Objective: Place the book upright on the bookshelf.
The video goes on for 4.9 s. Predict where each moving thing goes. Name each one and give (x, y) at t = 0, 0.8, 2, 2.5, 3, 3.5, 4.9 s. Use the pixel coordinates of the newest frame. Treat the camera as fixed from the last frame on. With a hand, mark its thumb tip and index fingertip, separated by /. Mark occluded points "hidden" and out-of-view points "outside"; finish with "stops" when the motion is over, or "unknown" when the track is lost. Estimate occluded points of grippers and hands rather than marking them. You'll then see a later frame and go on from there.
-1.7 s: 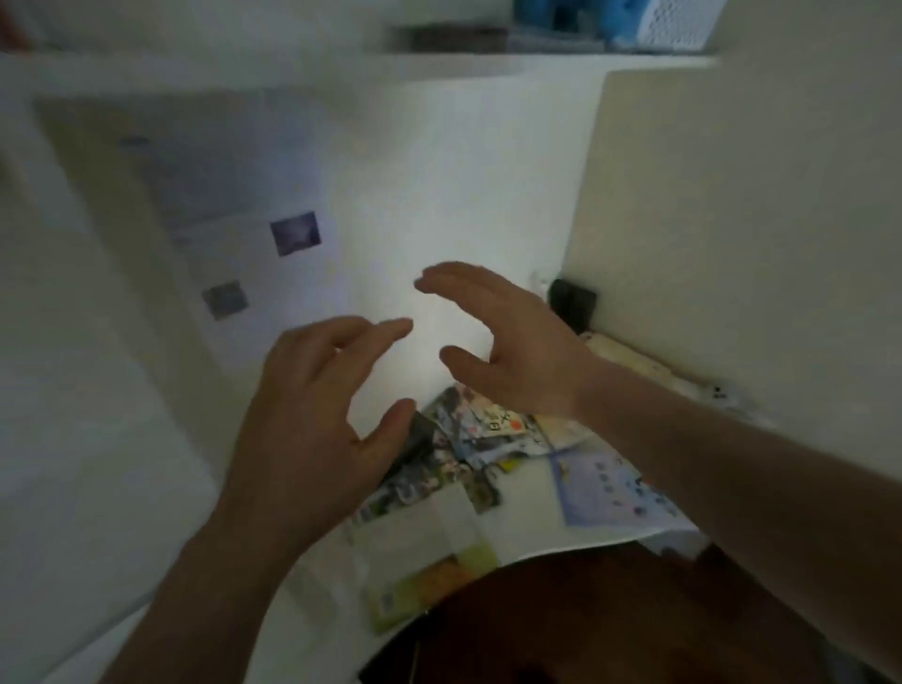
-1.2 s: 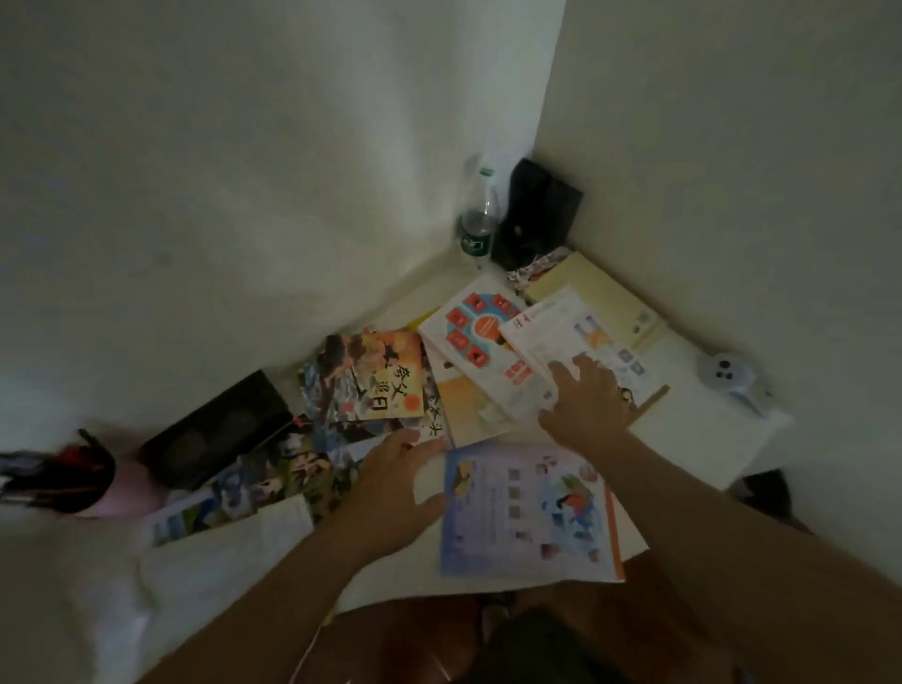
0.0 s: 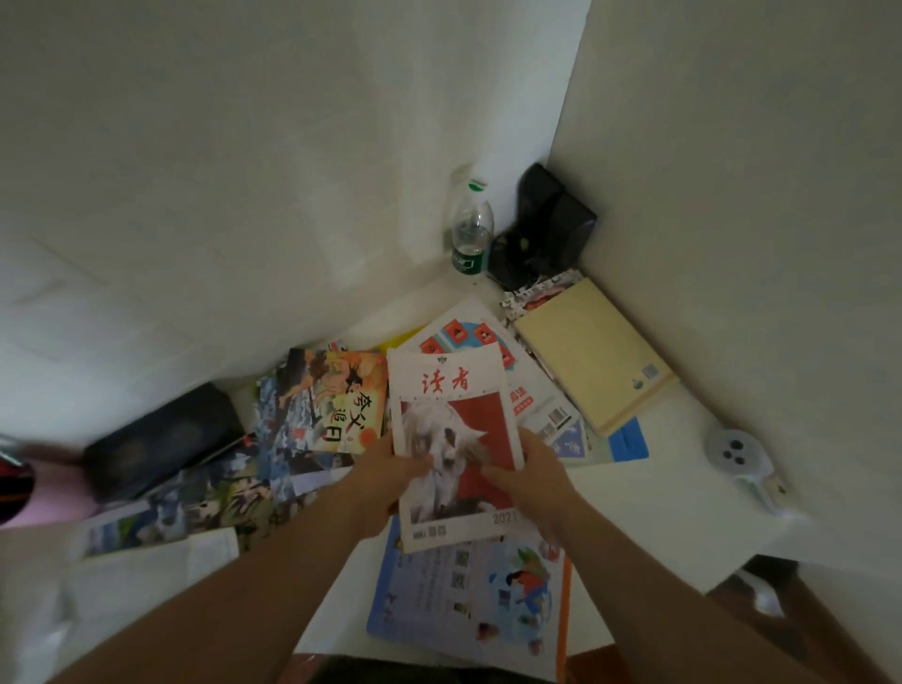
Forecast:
white magazine with goat cover: (455, 446) (360, 519) (378, 481) hidden hidden hidden hidden
red essay magazine: (493, 360) (474, 379) (477, 440) (398, 467) (436, 412) (311, 468) hidden
left hand: (434, 459)/(427, 439) (350, 549)/(348, 525) (382, 515)/(386, 483) (376, 479)/(376, 458) (424, 441)/(416, 408) (291, 491)/(288, 463) unknown
right hand: (483, 469)/(489, 439) (447, 454)/(472, 391) (519, 478)/(522, 452) (436, 491)/(442, 455) (443, 428)/(451, 409) (352, 482)/(356, 448) unknown

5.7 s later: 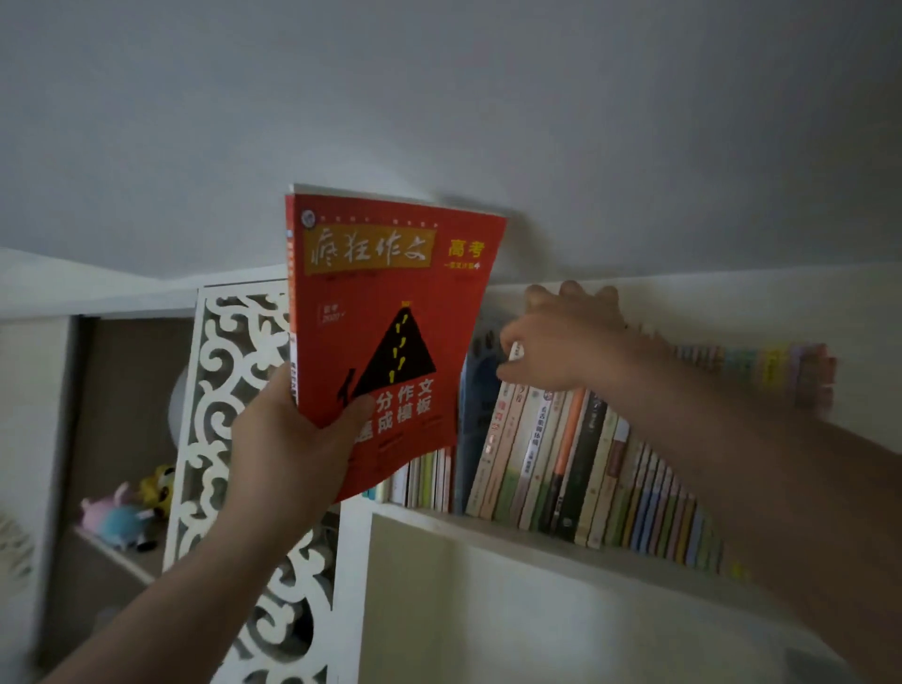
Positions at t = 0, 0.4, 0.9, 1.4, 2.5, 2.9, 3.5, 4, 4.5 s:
red essay magazine: (388, 346) (501, 321) (484, 310) (507, 347) (508, 357) (510, 359) stops
set of thin colorful books: (691, 494) (772, 531) (762, 534) (747, 517) (747, 517) (897, 519) (889, 520) (807, 455) (715, 457)
group of thicker paperback books: (550, 458) (595, 467) (590, 462) (600, 447) (600, 447) (600, 447) (634, 456) (634, 435) (568, 437)
left hand: (370, 395)/(341, 362) (498, 409)/(488, 405) (480, 373)/(475, 336) (506, 385)/(506, 371) (494, 411)/(471, 407) unknown
right hand: (492, 369)/(505, 354) (503, 356)/(525, 365) (530, 377)/(508, 354) (530, 316)/(531, 302) (507, 324)/(523, 279) outside outside (832, 341)/(805, 360) (695, 370)/(697, 354)

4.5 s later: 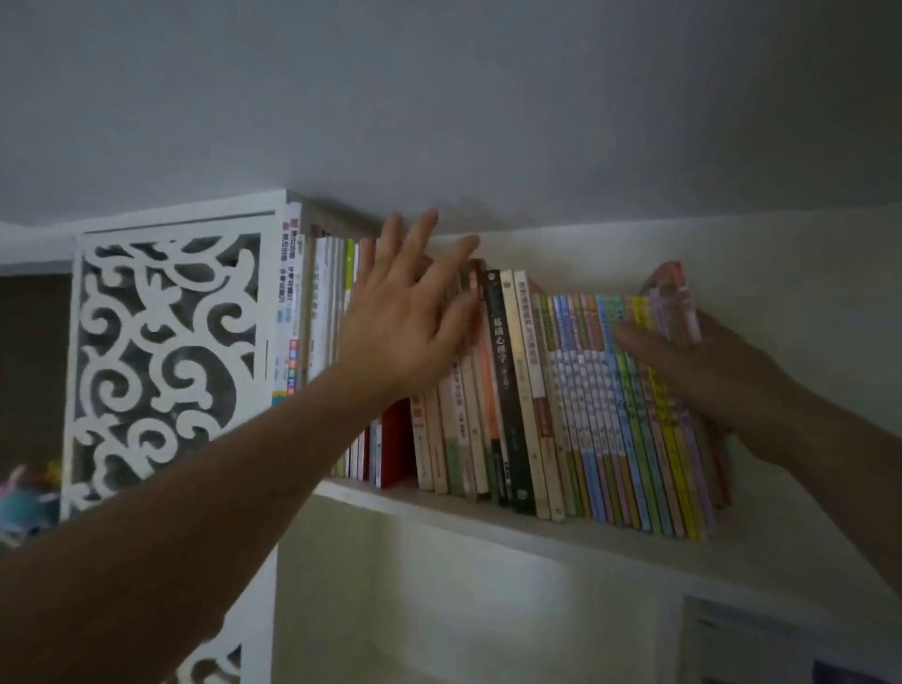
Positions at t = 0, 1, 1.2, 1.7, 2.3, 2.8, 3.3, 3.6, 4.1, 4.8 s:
set of thin colorful books: (631, 412) (622, 398) (624, 384) hidden hidden hidden hidden hidden (646, 417) (646, 417)
group of thicker paperback books: (482, 395) (437, 374) (446, 353) stops
left hand: (468, 297)/(468, 244) (604, 410)/(600, 346) (666, 505)/(633, 396) outside unknown
right hand: (617, 320)/(625, 305) (654, 477)/(723, 501) (706, 510)/(748, 519) unknown

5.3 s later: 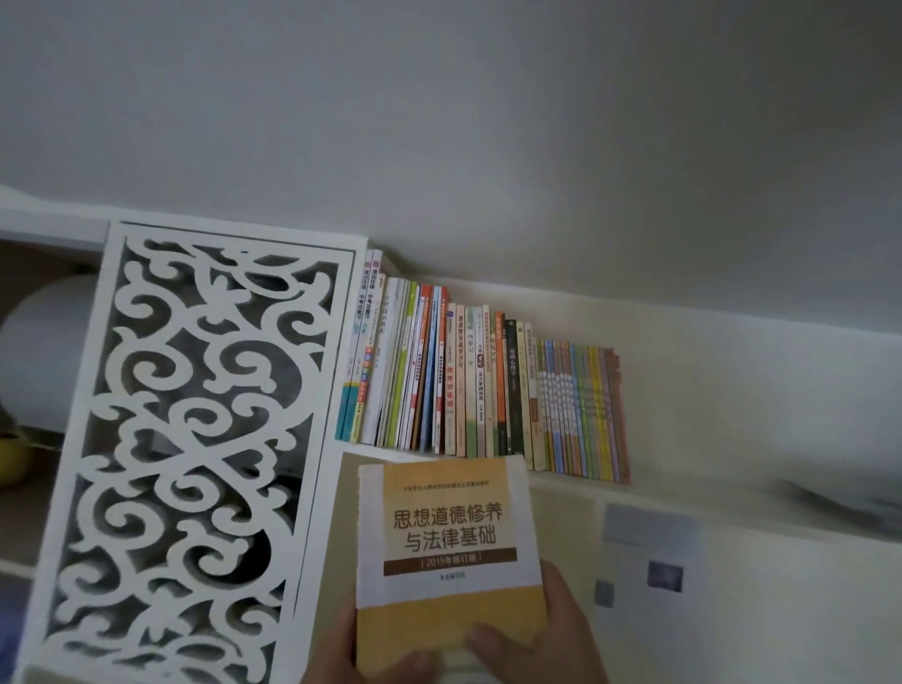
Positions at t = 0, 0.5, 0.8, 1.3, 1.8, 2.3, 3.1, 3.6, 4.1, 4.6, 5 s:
orange and white textbook: (448, 578) hidden hidden hidden hidden (534, 352) (516, 392) (523, 397) (523, 397) hidden hidden
set of thin colorful books: (584, 410) (584, 410) hidden hidden hidden (682, 407) (586, 394) (579, 391) (579, 425) hidden hidden

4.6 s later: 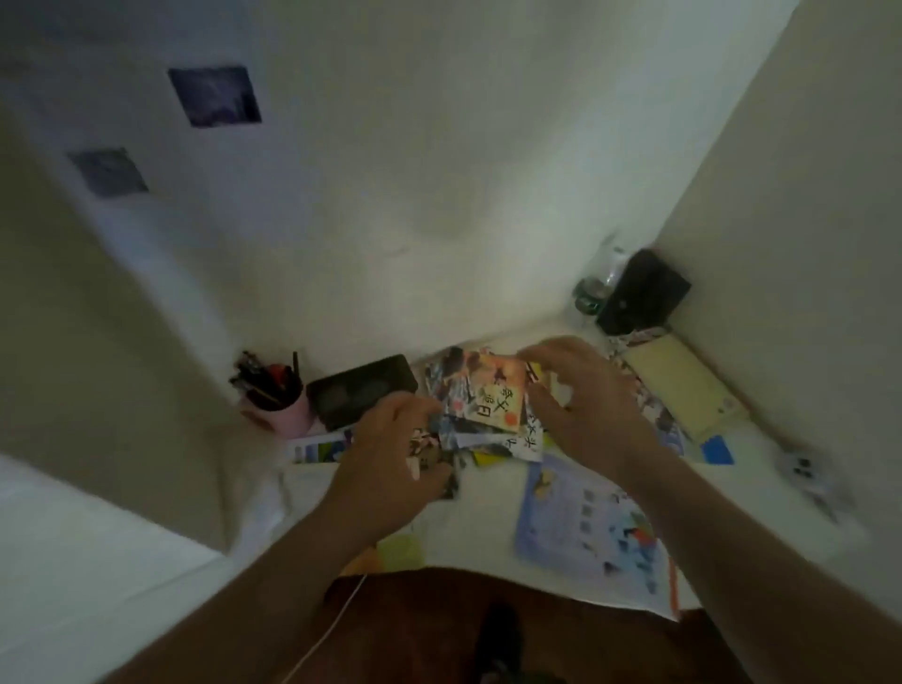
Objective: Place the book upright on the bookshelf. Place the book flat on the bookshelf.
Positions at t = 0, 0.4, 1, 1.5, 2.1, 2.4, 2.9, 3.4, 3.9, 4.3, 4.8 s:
stack of illustrated story booklets: (479, 395) (479, 395) (489, 394) (491, 391) (500, 377) (524, 342) (503, 412) (521, 416) (510, 401) (527, 420) (571, 359)
left hand: (449, 456)/(438, 401) (417, 630)/(394, 515) (476, 418)/(454, 397) (481, 401)/(462, 412) (498, 408)/(506, 413) (470, 333)/(476, 340) (490, 420)/(484, 381) (508, 428)/(501, 398) (500, 395)/(493, 389) (488, 393)/(500, 395) (491, 347)/(489, 327)
right hand: (533, 380)/(518, 355) (523, 498)/(504, 468) (526, 438)/(531, 427) (523, 406)/(531, 409) (519, 388)/(522, 388) (547, 360)/(548, 357) (526, 422)/(525, 403) (535, 430)/(540, 408) (530, 395)/(544, 382) (565, 402)/(561, 400) (645, 333)/(639, 333)

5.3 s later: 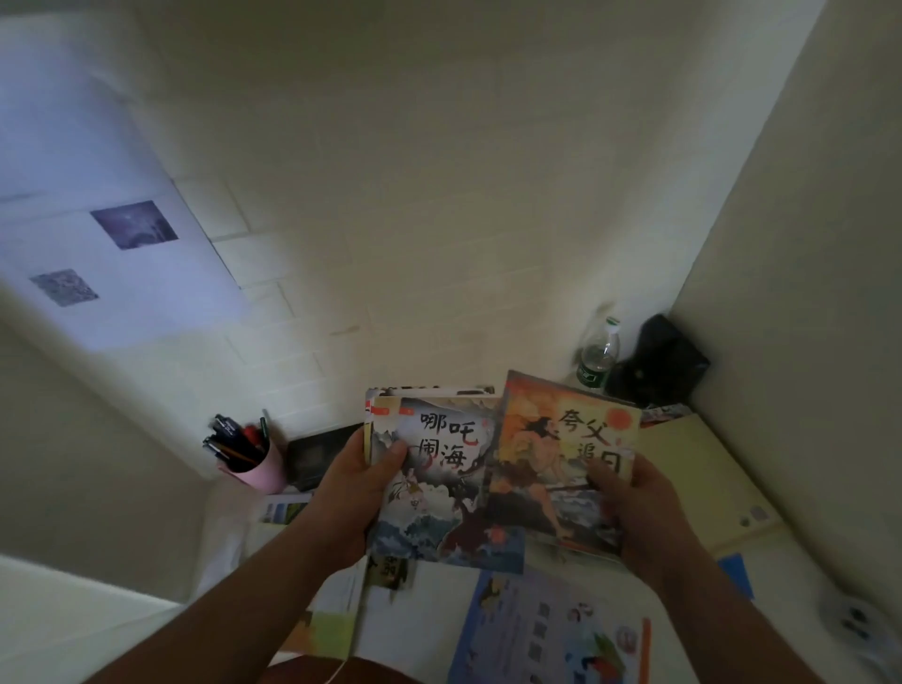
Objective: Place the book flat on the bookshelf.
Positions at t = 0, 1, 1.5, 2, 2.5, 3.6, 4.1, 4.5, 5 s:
stack of illustrated story booklets: (500, 470) (486, 489) (504, 468) (474, 475) (499, 457) (503, 460) (495, 465) (499, 461) (458, 538)
left hand: (402, 444)/(409, 431) (425, 465)/(417, 443) (386, 444)/(383, 422) (412, 443)/(414, 425) (413, 432)/(408, 414) (387, 434)/(391, 420) (392, 420)/(408, 422) (409, 417)/(437, 437) (426, 560)/(433, 541)
right hand: (589, 460)/(584, 462) (532, 486)/(531, 490) (600, 458)/(593, 461) (513, 482)/(511, 481) (566, 466)/(577, 441) (573, 477)/(560, 470) (540, 501)/(540, 493) (529, 497)/(528, 478) (479, 552)/(480, 526)

